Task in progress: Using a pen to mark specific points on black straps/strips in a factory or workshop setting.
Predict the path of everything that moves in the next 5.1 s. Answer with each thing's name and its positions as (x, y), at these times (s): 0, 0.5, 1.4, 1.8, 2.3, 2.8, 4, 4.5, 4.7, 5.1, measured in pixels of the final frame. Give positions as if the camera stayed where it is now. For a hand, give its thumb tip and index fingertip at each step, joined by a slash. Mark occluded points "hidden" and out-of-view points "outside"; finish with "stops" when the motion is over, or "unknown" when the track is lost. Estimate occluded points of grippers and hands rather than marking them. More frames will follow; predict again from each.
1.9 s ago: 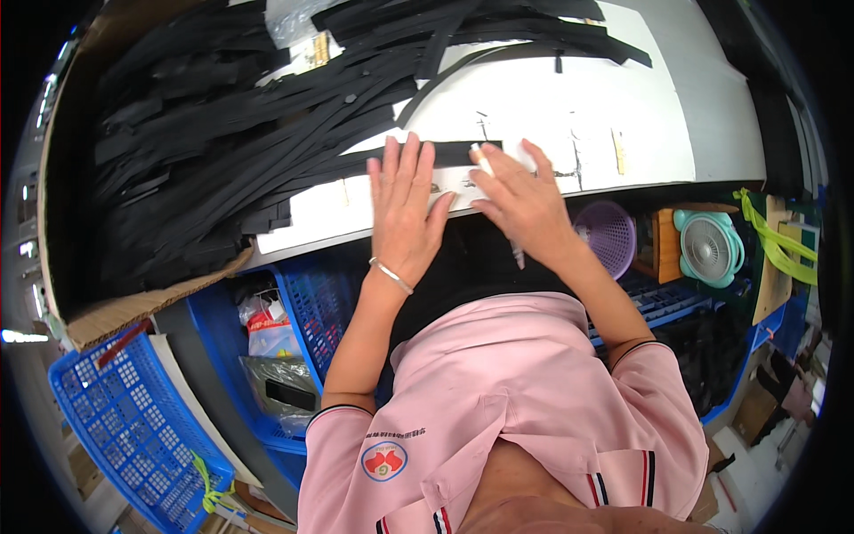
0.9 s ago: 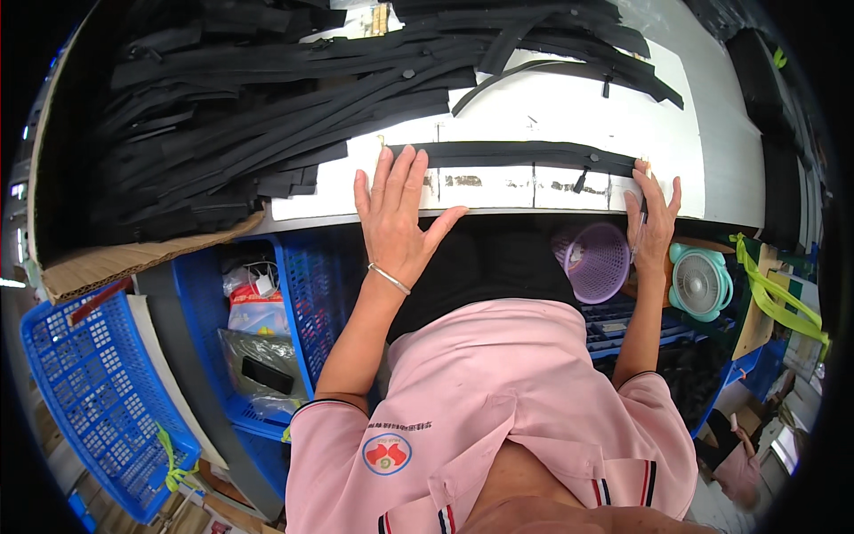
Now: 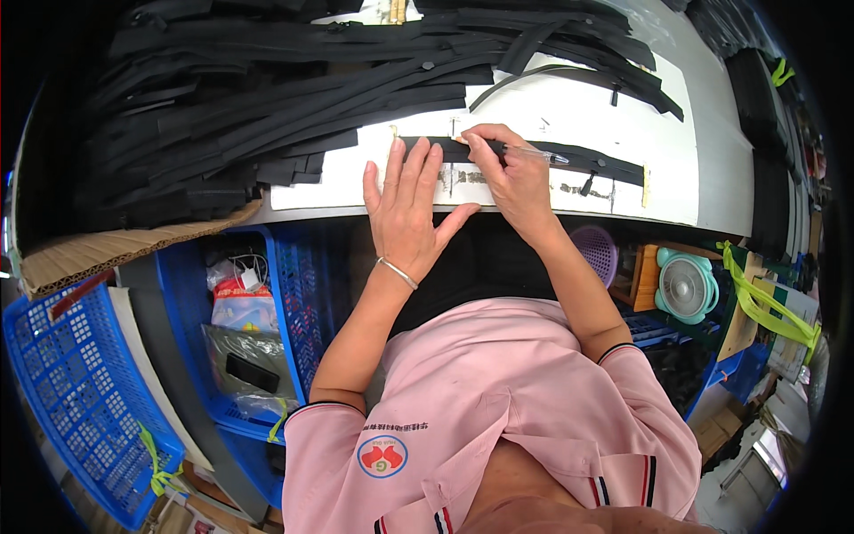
clear pen with black grip: (514, 148) (513, 153) (598, 148) (587, 145) (580, 147) (620, 215) (638, 172) (646, 175) (639, 175) (650, 185)
left hand: (471, 207)/(435, 150) (471, 208)/(435, 151) (460, 206)/(427, 151) (525, 181)/(527, 152) (526, 165)/(526, 159) (519, 165)/(523, 155) (594, 175)/(595, 169) (594, 175)/(596, 169) (594, 172)/(596, 167) (567, 165)/(574, 151)
right hand: (469, 142)/(469, 137) (470, 154)/(468, 159) (555, 134)/(554, 139) (547, 135)/(549, 140) (544, 148)/(549, 160) (605, 181)/(621, 162) (614, 157)/(609, 164) (615, 164)/(612, 171) (611, 167)/(610, 173) (623, 162)/(618, 164)

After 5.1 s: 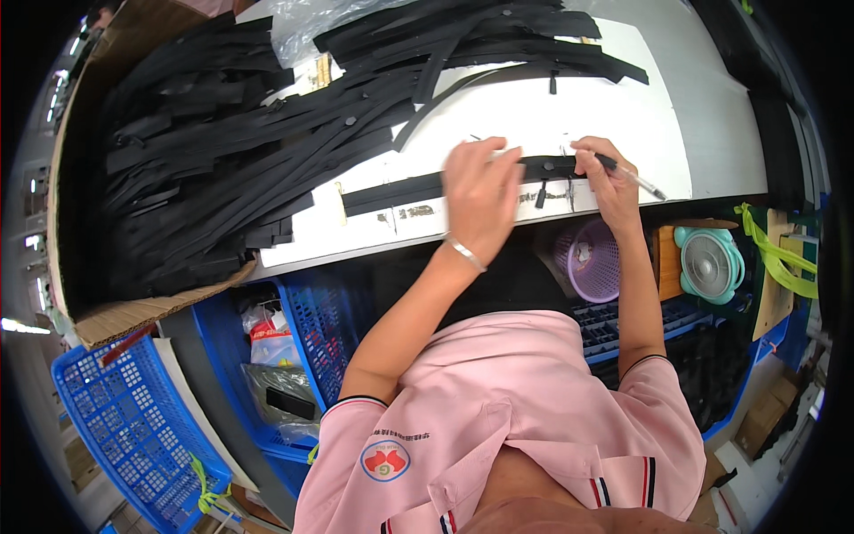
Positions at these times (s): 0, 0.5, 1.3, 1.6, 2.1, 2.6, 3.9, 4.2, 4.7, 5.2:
clear pen with black grip: (617, 167) (579, 108) (584, 185) (557, 209) (569, 227) (621, 216) (452, 169) (447, 175) (552, 156) (537, 159)
black zipper strip: (480, 176) (450, 103) (470, 112) stops
black zipper strip: hidden hidden (425, 163) (426, 188) (442, 182) (475, 178) stops
left hand: (514, 172)/(516, 156) (348, 131)/(336, 116) (426, 176)/(426, 159) (455, 189)/(456, 174) (465, 210)/(471, 179) (412, 229)/(387, 191) (423, 227)/(388, 189) (421, 227)/(390, 189) (416, 229)/(385, 191) (471, 222)/(457, 178)
right hand: (580, 151)/(577, 154) (540, 99)/(560, 80) (563, 153)/(564, 139) (543, 170)/(540, 152) (545, 218)/(554, 174) (600, 192)/(605, 161) (411, 186)/(412, 187) (412, 191)/(415, 188) (505, 152)/(509, 169) (493, 156)/(499, 168)

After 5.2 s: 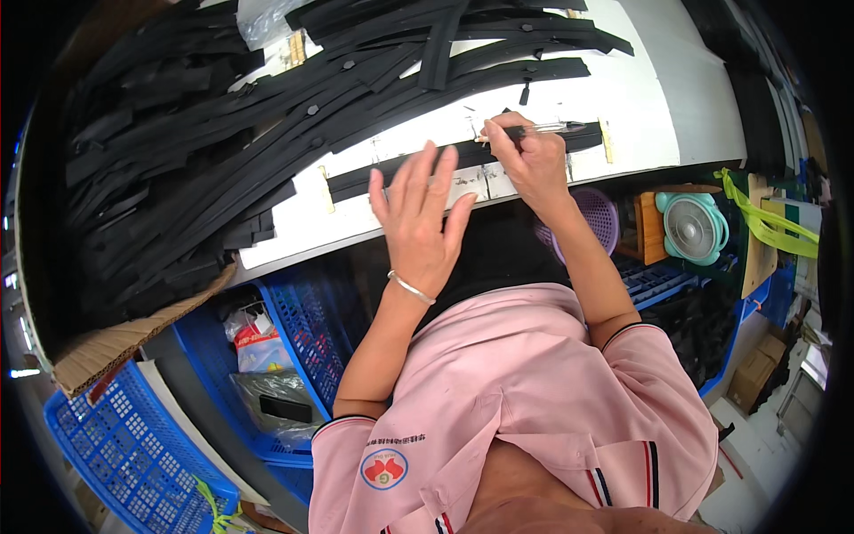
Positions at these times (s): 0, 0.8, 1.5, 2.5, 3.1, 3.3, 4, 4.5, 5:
clear pen with black grip: (531, 131) (561, 132) (606, 122) (618, 131) (564, 112) (556, 103) (516, 45) (509, 43) (572, 155)
black zipper strip: (467, 154) (467, 154) (467, 154) (467, 154) (441, 115) (443, 80) (423, 73) (407, 57) (434, 75)
left hand: (467, 199)/(451, 154) (460, 188)/(456, 159) (541, 155)/(545, 142) (511, 142)/(514, 129) (316, 129)/(313, 128) (326, 145)/(326, 142) (330, 131)/(317, 111) (301, 136)/(289, 130) (359, 154)/(354, 152)
right hand: (486, 129)/(492, 141) (517, 141)/(510, 152) (575, 113)/(563, 123) (582, 122)/(573, 127) (531, 115)/(547, 90) (522, 90)/(540, 66) (503, 28)/(497, 3) (495, 17)/outside (545, 112)/(554, 90)

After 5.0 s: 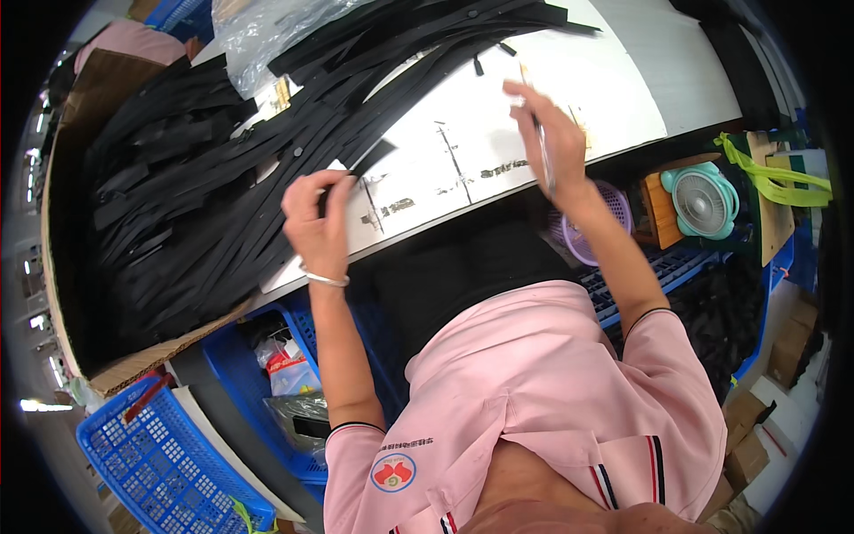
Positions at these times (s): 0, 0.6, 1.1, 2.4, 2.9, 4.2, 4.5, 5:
clear pen with black grip: (542, 147) (569, 188) (590, 184) (421, 165) (456, 150) (487, 142) (553, 109) (570, 98)
black zipper strip: (320, 203) (439, 171) (444, 168) stops
left hand: (346, 182)/(342, 181) (424, 200)/(417, 173) (396, 232)/(358, 202) (402, 227)/(365, 202) (400, 228)/(362, 203) (447, 187)/(444, 178) (443, 188)/(440, 180) (515, 156)/(514, 142)
right hand: (509, 111)/(510, 89) (543, 166)/(552, 129) (570, 156)/(572, 128) (384, 186)/(388, 188) (409, 170)/(416, 176) (453, 156)/(463, 160) (512, 121)/(507, 132) (533, 105)/(534, 114)

